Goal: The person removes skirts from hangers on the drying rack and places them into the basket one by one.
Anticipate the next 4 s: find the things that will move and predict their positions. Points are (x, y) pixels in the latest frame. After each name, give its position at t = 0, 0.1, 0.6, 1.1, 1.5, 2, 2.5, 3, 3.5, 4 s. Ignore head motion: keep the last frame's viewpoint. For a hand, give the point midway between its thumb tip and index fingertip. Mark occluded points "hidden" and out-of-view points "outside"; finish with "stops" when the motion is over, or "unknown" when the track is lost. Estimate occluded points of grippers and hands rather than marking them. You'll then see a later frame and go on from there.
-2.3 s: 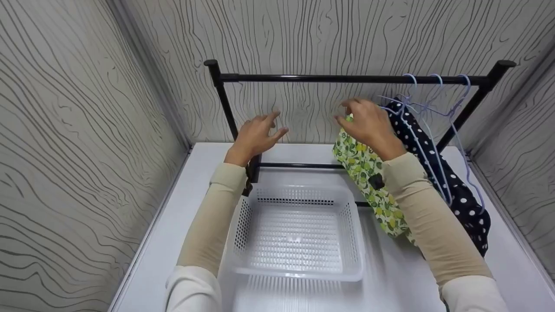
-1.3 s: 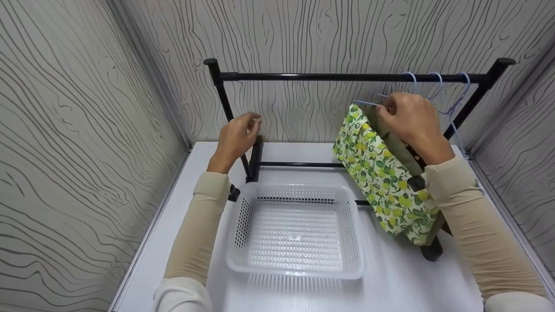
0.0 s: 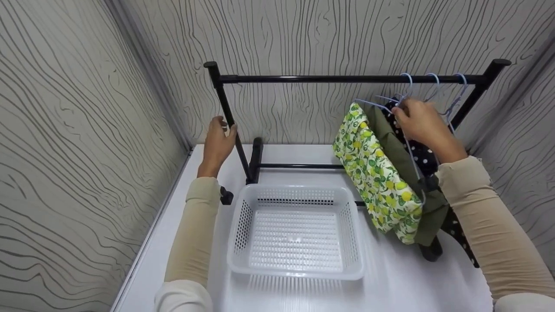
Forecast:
lemon-print skirt: (376, 173) (372, 173) (373, 173) (373, 172) (375, 176) (375, 171) (373, 170) (367, 171) (360, 171) (353, 174)
light blue wire hanger: (401, 121) (400, 123) (398, 125) (398, 124) (401, 124) (402, 117) (401, 115) (397, 114) (389, 116) (381, 116)
left hand: (236, 129) (238, 128) (244, 128) (244, 129) (244, 129) (244, 129) (244, 129) (244, 129) (239, 132) (266, 141)
right hand: (399, 121) (398, 123) (395, 125) (397, 126) (400, 124) (399, 118) (400, 114) (391, 115) (386, 116) (379, 115)

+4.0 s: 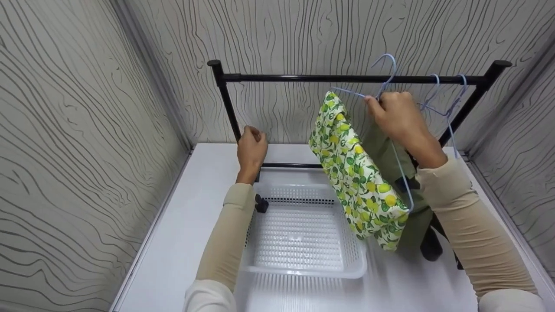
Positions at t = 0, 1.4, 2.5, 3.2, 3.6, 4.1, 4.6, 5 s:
lemon-print skirt: (355, 172) (357, 171) (349, 175) (346, 173) (342, 171) (338, 170) (332, 169) (329, 169)
light blue wire hanger: (382, 116) (386, 118) (387, 123) (393, 124) (393, 125) (395, 127) stops
left hand: (268, 140) (334, 173) (331, 177) (314, 170) (305, 166) (296, 163) (289, 161) (282, 165)
right hand: (380, 115) (375, 113) (381, 121) (388, 123) (388, 124) (388, 125) (386, 126) (383, 128)

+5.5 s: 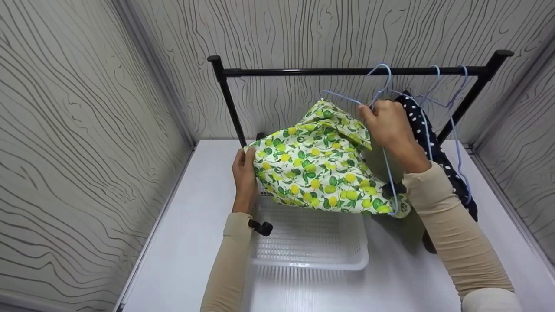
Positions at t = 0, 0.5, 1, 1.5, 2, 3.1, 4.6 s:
lemon-print skirt: (315, 163) (314, 162) (314, 162) (312, 162) (312, 162) (288, 170) (282, 188)
light blue wire hanger: (376, 121) (378, 122) (380, 122) (383, 122) (384, 122) (381, 130) (362, 129)
left hand: (261, 154) (265, 151) (259, 148) (260, 144) (258, 140) (249, 132) (264, 133)
right hand: (371, 122) (374, 122) (375, 122) (379, 122) (378, 122) (385, 121) (364, 119)

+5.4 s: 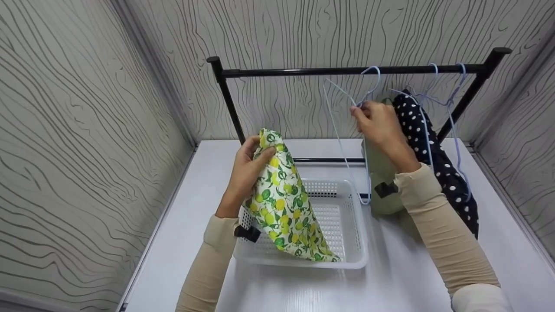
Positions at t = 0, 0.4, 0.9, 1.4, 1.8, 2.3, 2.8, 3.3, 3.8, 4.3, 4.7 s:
lemon-print skirt: (286, 201) (285, 207) (292, 207) (297, 208) (301, 212) (303, 218) (308, 224) (309, 227) stops
light blue wire hanger: (357, 128) (353, 129) (351, 129) (346, 128) (340, 126) (333, 124) (326, 123) (318, 121) (311, 120) (311, 124) (311, 126)
left hand: (280, 150) (284, 158) (292, 167) (294, 176) (300, 182) (303, 192) (306, 209) (311, 219) stops
right hand: (359, 119) (354, 120) (351, 118) (346, 117) (340, 115) (333, 113) (323, 111) (317, 108) (310, 109) (310, 112) (310, 115)

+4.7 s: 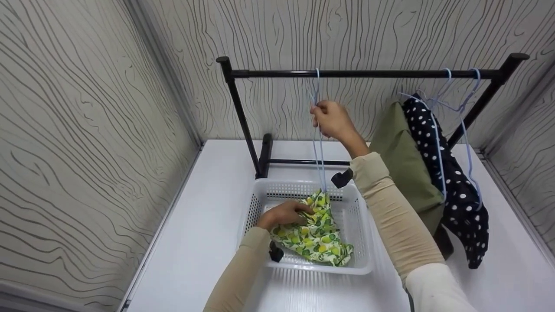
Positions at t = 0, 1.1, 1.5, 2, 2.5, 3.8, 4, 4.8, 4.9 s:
olive green skirt: (408, 165) (408, 165) (408, 165) (408, 165) (408, 165) (399, 169) (397, 169) stops
left hand: (318, 226) (304, 196) (285, 171) (267, 151) (254, 138) (253, 127) stops
right hand: (318, 118) (328, 116) (343, 118) (368, 118) (389, 118) (428, 122) stops

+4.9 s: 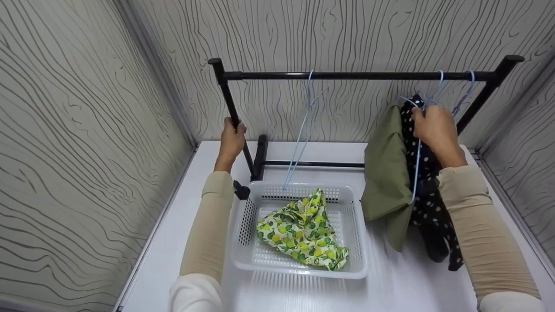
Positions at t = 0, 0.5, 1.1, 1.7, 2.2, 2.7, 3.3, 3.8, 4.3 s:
olive green skirt: (388, 175) (387, 175) (389, 174) (388, 173) (386, 173) (377, 171) (374, 177) (371, 176) (358, 178)
light blue wire hanger: (422, 124) (420, 123) (421, 119) (423, 116) (421, 115) (413, 115) (406, 117) (403, 118) (394, 120)
left hand: (248, 130) (248, 130) (248, 130) (249, 135) (251, 145) (279, 171) (319, 186) (338, 187) (340, 183)
right hand: (420, 122) (419, 121) (420, 117) (421, 113) (420, 113) (412, 111) (403, 112) (394, 111) (385, 109)

